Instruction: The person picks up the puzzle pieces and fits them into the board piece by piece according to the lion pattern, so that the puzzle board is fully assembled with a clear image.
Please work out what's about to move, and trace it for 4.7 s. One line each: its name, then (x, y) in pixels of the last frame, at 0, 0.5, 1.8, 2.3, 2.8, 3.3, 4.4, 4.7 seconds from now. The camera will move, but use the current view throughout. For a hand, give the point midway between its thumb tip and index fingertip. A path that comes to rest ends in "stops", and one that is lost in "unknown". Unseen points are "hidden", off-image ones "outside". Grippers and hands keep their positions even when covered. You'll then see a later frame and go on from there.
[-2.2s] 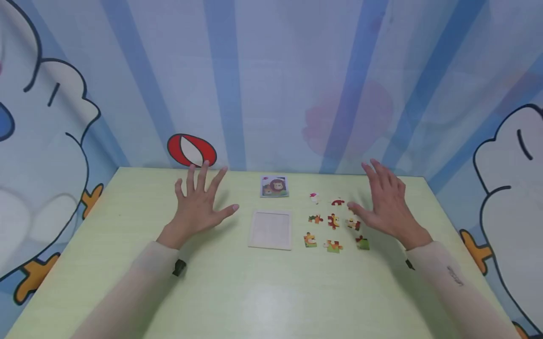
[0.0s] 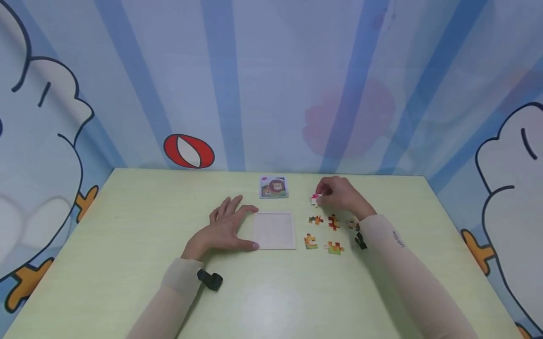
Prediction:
white and pink puzzle piece: (316, 199) (305, 196) (277, 206) (269, 212) (265, 217) stops
right hand: (313, 195) (302, 191) (276, 199) (269, 204) (266, 208) stops

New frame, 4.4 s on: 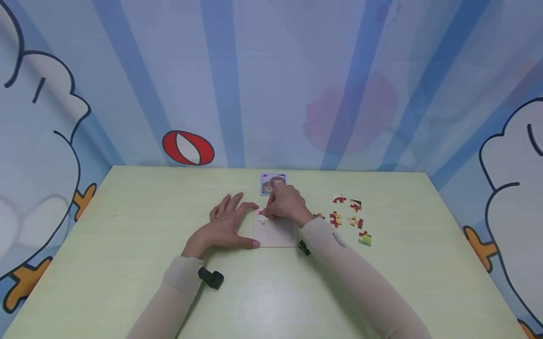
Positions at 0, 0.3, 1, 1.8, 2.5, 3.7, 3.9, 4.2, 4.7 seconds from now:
right hand: (266, 209) (266, 209) (266, 203) (291, 190) (310, 187) (331, 194) (331, 195) (332, 196) (331, 191)

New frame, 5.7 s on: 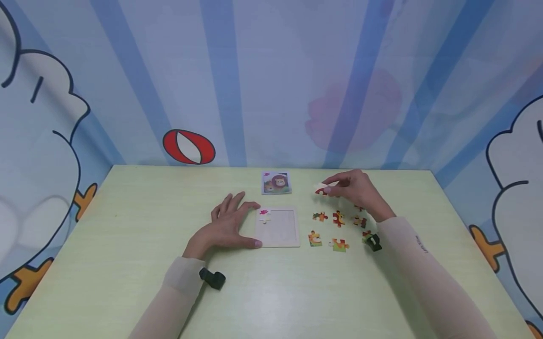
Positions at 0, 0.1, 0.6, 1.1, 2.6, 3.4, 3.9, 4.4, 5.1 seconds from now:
white puzzle piece with red mane: (322, 189) (320, 190) (311, 191) (297, 195) (279, 210) (277, 216) stops
right hand: (319, 186) (318, 187) (309, 189) (296, 190) (280, 202) (278, 208) stops

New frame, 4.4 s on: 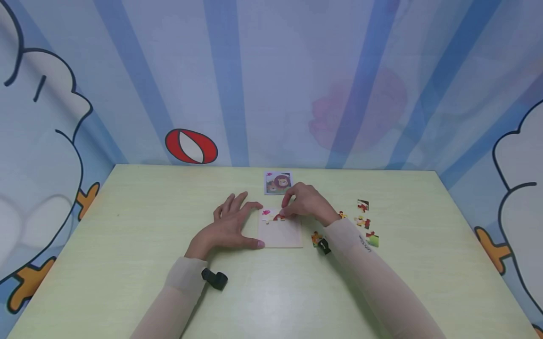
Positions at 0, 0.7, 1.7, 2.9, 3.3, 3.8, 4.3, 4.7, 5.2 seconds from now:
puzzle piece with dark corner and red mane: (363, 205) (363, 205) (363, 205) (363, 205) (363, 205) (364, 204) (364, 201) (358, 199) (345, 199)
right hand: (281, 208) (280, 208) (291, 194) (348, 194) (355, 200) (356, 201) (358, 197) (352, 195) (339, 195)

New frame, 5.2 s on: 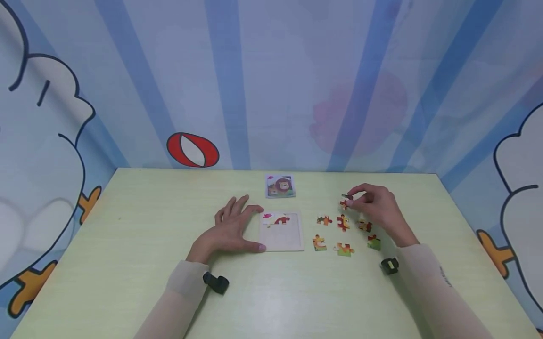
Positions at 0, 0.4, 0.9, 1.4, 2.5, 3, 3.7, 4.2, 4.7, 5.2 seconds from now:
puzzle piece with dark corner and red mane: (346, 202) (332, 205) (320, 207) (306, 210) (292, 220) stops
right hand: (340, 198) (328, 201) (316, 202) (304, 204) (290, 211) (288, 212) (288, 213) (289, 213) (296, 203) (311, 203)

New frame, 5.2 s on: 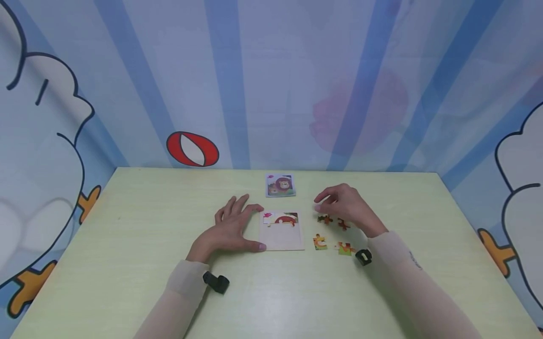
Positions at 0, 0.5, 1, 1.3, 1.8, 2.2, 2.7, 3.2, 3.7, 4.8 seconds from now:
green, orange and red puzzle piece: (325, 219) (325, 219) (324, 219) (324, 218) (324, 215) (321, 213) (312, 204) (300, 208) (288, 217) (270, 229)
right hand: (311, 203) (322, 209) (321, 215) (322, 215) (322, 213) (319, 208) (311, 200) (300, 203) (288, 208) (272, 220)

